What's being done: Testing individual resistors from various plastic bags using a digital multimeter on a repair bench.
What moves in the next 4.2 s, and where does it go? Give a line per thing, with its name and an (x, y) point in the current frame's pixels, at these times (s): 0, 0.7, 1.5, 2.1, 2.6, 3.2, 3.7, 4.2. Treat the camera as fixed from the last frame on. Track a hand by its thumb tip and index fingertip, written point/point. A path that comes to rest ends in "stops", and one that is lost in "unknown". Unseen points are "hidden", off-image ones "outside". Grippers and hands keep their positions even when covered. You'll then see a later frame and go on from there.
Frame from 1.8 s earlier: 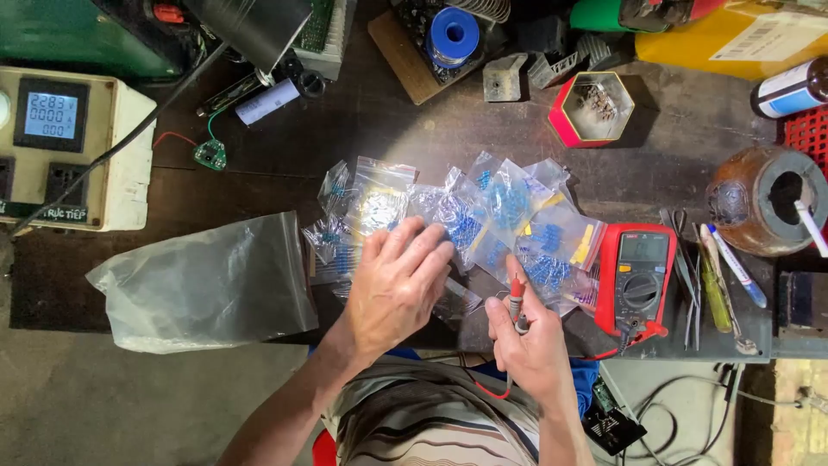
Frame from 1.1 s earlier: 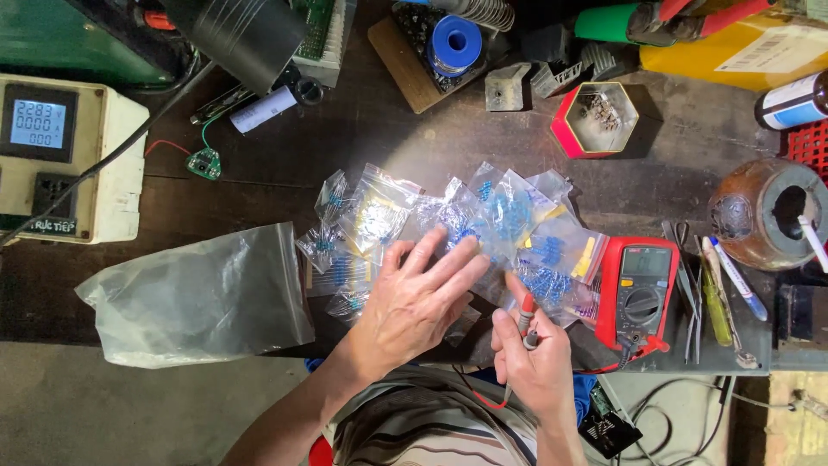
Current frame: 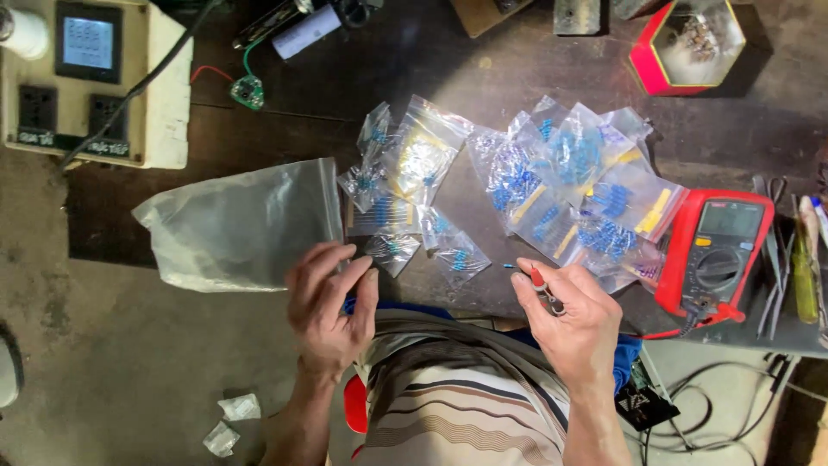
red and grey multimeter test probes: (545, 291) (542, 293) (588, 367) outside outside (783, 253) stops
bag of blue resistors with two yellow tapes: (627, 205) (627, 205) (627, 205) (627, 205) (627, 205) (555, 249) (504, 252) (494, 251)
bag with a taped row of blue resistors: (546, 221) (546, 221) (546, 221) (546, 221) (546, 221) (503, 222) (448, 220) (442, 214)
small bag packed with blue resistors: (604, 239) (604, 239) (604, 239) (604, 239) (604, 239) (604, 239) (604, 239) (541, 245)
small bag of a few teal resistors: (392, 250) (419, 263) (416, 254) (416, 254) (416, 254) (416, 254) hidden hidden
left hand: (371, 268)/(367, 260) (417, 276)/(403, 249) (545, 336)/(548, 319) (454, 299)/(454, 299) (572, 300)/(556, 294) (531, 267)/(517, 271) (516, 295)/(506, 288) (498, 285)/(482, 285)
right hand: (517, 279)/(522, 261) (511, 277)/(512, 266) (550, 339)/(543, 334) outside (661, 217)/(686, 197) (571, 285)/(580, 278) (538, 286)/(556, 270) (505, 305)/(514, 278)

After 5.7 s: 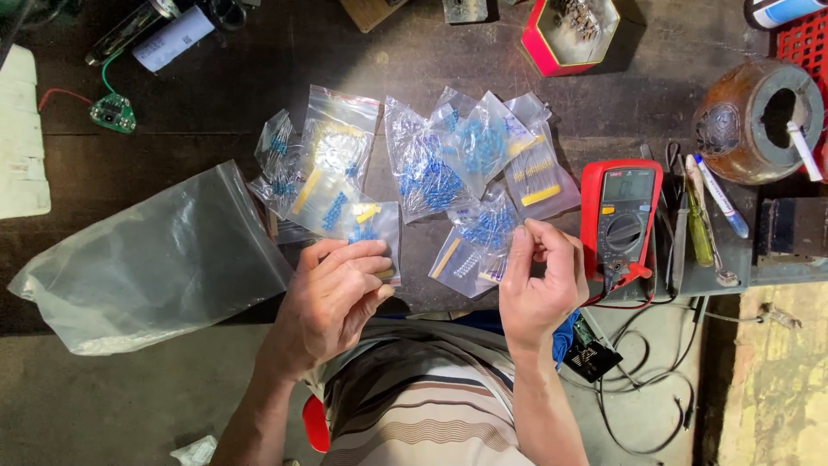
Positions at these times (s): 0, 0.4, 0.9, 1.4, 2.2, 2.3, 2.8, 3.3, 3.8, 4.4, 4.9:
large clear bag of loose blue resistors: (423, 166) (423, 166) (423, 166) (423, 166) (477, 232) (480, 244) (499, 235) (515, 240) (537, 204) (528, 203) (518, 204)
bag of blue resistors with two yellow tapes: (373, 239) (370, 240) (370, 236) (364, 240) (368, 243) (364, 247) (426, 264) (422, 257) stops
bag with a taped row of blue resistors: (326, 206) (326, 206) (326, 206) (326, 206) (326, 206) (326, 206) (381, 204) (406, 199) stops
bag of loose light-blue resistors: (480, 141) (480, 141) (466, 216) (478, 184) (504, 164) stops
red-striped zip bag with white label: (339, 135) (339, 135) (339, 135) (339, 135) (339, 135) (339, 135) (339, 135) (339, 145) (363, 157) stops
left hand: (396, 294)/(383, 291) (392, 289)/(383, 292) (392, 289)/(381, 292) (388, 288)/(378, 292) (367, 293)/(378, 300) (364, 288)/(359, 315) (431, 266)/(417, 251) (395, 221)/(380, 230) (367, 245)/(367, 241) (363, 315)/(364, 322) (311, 268)/(300, 280)
right hand: (528, 226)/(531, 223) (460, 202)/(500, 148) (468, 240)/(462, 249) (438, 180)/(459, 130) (490, 262)/(510, 234) (502, 270)/(510, 245) (534, 244)/(549, 228) (491, 262)/(496, 252) (491, 225)/(529, 205) (500, 241)/(538, 220) (432, 259)/(460, 240)

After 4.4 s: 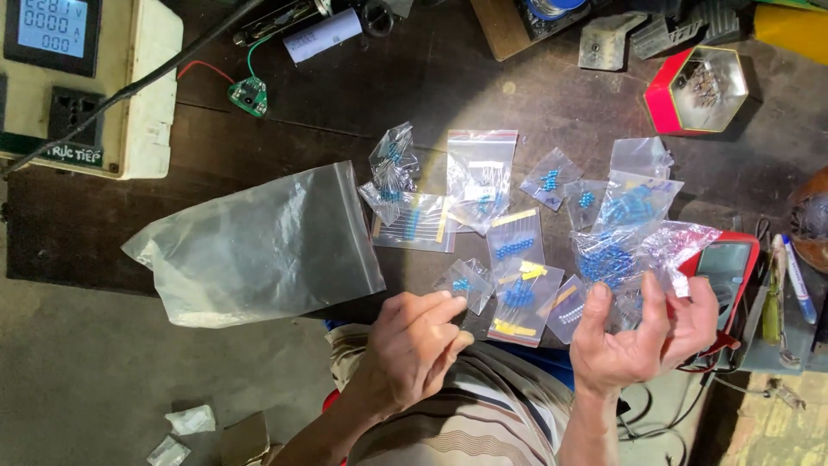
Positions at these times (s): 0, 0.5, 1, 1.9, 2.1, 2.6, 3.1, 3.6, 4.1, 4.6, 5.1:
large clear bag of loose blue resistors: (637, 255) (627, 257) (626, 252) (636, 253) (634, 252) (633, 252) (634, 254) (647, 245) (654, 247) (655, 252) (652, 257)
bag of blue resistors with two yellow tapes: (524, 302) (524, 302) (524, 302) (524, 302) (524, 302) (524, 302) (524, 302) (542, 277) (546, 269) (551, 274) (556, 276)
bag with a taped row of teal resistors: (414, 223) (414, 223) (446, 243) (450, 249) (450, 249) (450, 249) (454, 246) (480, 244) (471, 246) (463, 247) (455, 249)
small crinkled bag of teal resistors: (384, 199) (384, 199) (423, 219) (436, 228) (436, 228) (425, 231) (417, 220) hidden hidden hidden (423, 226)
red-striped zip bag with white label: (480, 175) (480, 175) (480, 175) (480, 175) (480, 175) (480, 175) (480, 175) (480, 175) (470, 177) (479, 185) (481, 194)
small crumpled bag of dark teal resistors: (393, 154) (393, 154) (393, 154) (396, 136) (400, 157) (401, 167) stops
left hand: (463, 336)/(456, 342) (419, 281)/(402, 289) (441, 292)/(425, 305) (405, 203)/(387, 209) (406, 221)/(402, 232) (423, 280)/(410, 281) (438, 275)/(424, 279) (465, 256)/(457, 259) (465, 240)/(457, 240) (495, 219)/(487, 213) (573, 316)/(573, 303)
right hand: (604, 287)/(649, 275) (527, 291)/(565, 279) (548, 287)/(572, 277) (552, 281)/(574, 275) (550, 282)/(575, 273) (547, 283)/(573, 272) (550, 281)/(575, 272) (540, 295)/(525, 272) (527, 290)/(514, 258) (557, 275)/(561, 242) (547, 325)/(584, 300)

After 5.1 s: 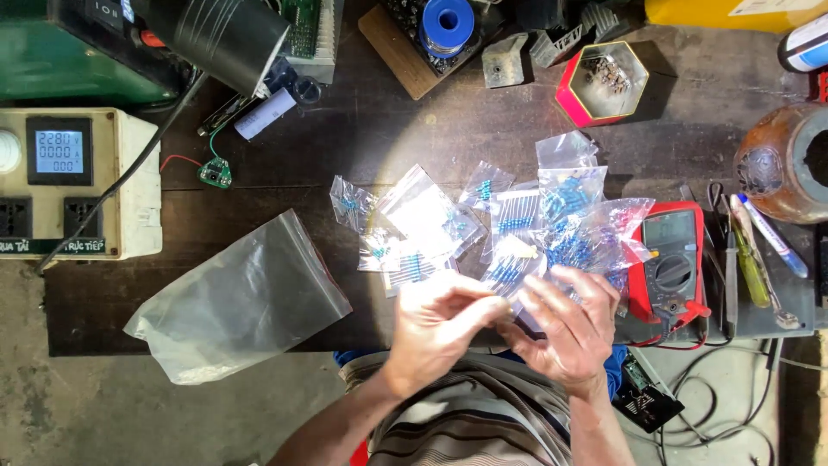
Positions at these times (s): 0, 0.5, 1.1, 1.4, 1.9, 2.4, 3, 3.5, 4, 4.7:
small bag of a few teal resistors: (441, 298) (441, 298) (441, 298) (471, 276) (483, 294) (477, 293) (481, 297) (481, 300) (492, 318) (489, 329)
left hand: (501, 308)/(499, 296) (529, 307)/(524, 306) (464, 247)/(470, 244) (485, 294)/(493, 292) (486, 316)/(494, 316) (479, 316)/(485, 315) (484, 316)/(489, 318) (485, 318)/(488, 323) (497, 334)/(501, 337) (497, 328)/(503, 322)
right hand: (498, 322)/(524, 292) (535, 317)/(539, 305) (554, 287)/(557, 290) (548, 311)/(550, 313) (545, 327)/(546, 333) (549, 339)/(546, 347) (547, 331)/(546, 342) (546, 332)/(544, 344) (534, 333)/(534, 332) (527, 341)/(529, 327)

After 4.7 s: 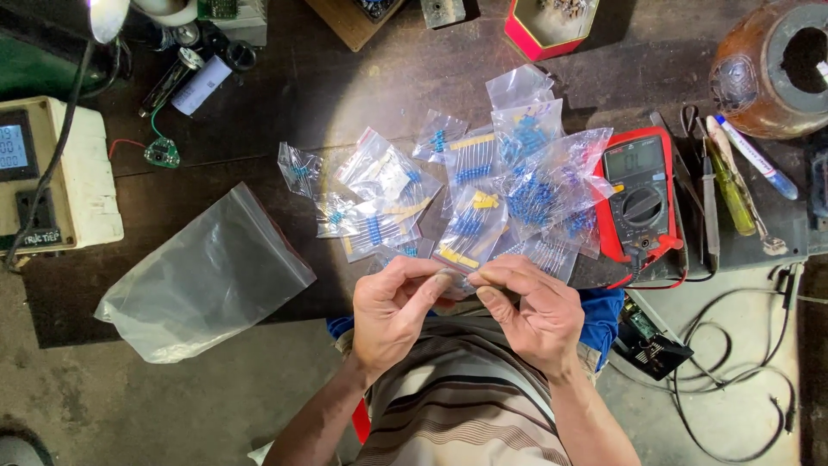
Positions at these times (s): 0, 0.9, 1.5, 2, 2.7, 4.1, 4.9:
small bag of a few teal resistors: (455, 283) (453, 280) (452, 281) (450, 278) (446, 287) (420, 272) (426, 295)
left hand: (448, 278)/(454, 272) (448, 276)/(451, 270) (445, 279)/(447, 271) (439, 277)/(441, 272) (439, 279)/(447, 279) (428, 286)/(428, 266) (424, 291)/(440, 294)
right hand: (478, 288)/(479, 274) (466, 287)/(465, 278) (465, 280)/(467, 277) (463, 278)/(473, 267) (452, 293)/(453, 290) (452, 286)/(453, 271) (433, 276)/(437, 289)

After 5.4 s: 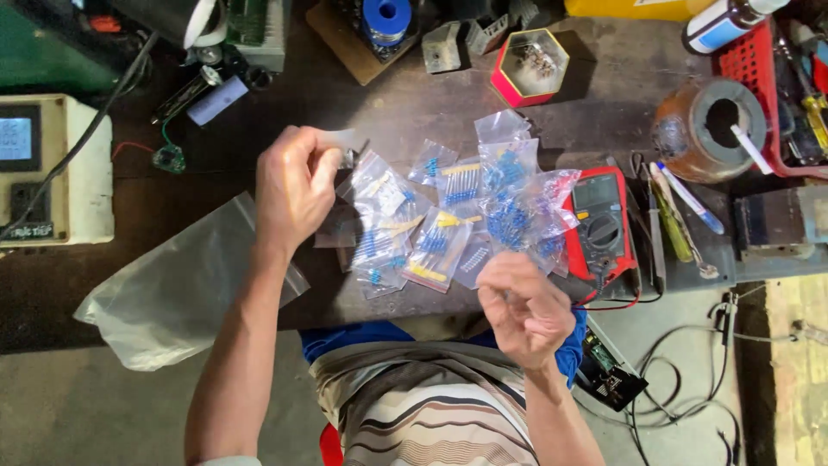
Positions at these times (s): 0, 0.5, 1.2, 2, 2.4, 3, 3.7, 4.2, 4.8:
large clear bag of loose blue resistors: (530, 211) (526, 208) (522, 259) (499, 277) (497, 276) (494, 278) (479, 258) (480, 261) (485, 264)
bag of blue resistors with two yellow tapes: (437, 247) (464, 238) (456, 229) stops
small bag of a few teal resistors: (339, 145) (352, 129) stops
left hand: (334, 151)/(329, 157) (466, 253)/(468, 234) (507, 270)/(499, 246) (490, 265)/(494, 273) (499, 269)/(504, 270) (480, 287)/(477, 249) (472, 262)/(469, 223) (469, 271)/(467, 243) (472, 274)/(464, 248)
right hand: (477, 282)/(481, 282) (565, 205)/(579, 193) (521, 241)/(525, 241) (515, 259)/(528, 265) (514, 273)/(510, 264) (522, 273)/(515, 273) (509, 268)/(503, 268) (491, 280)/(503, 260) (516, 297)/(513, 266)

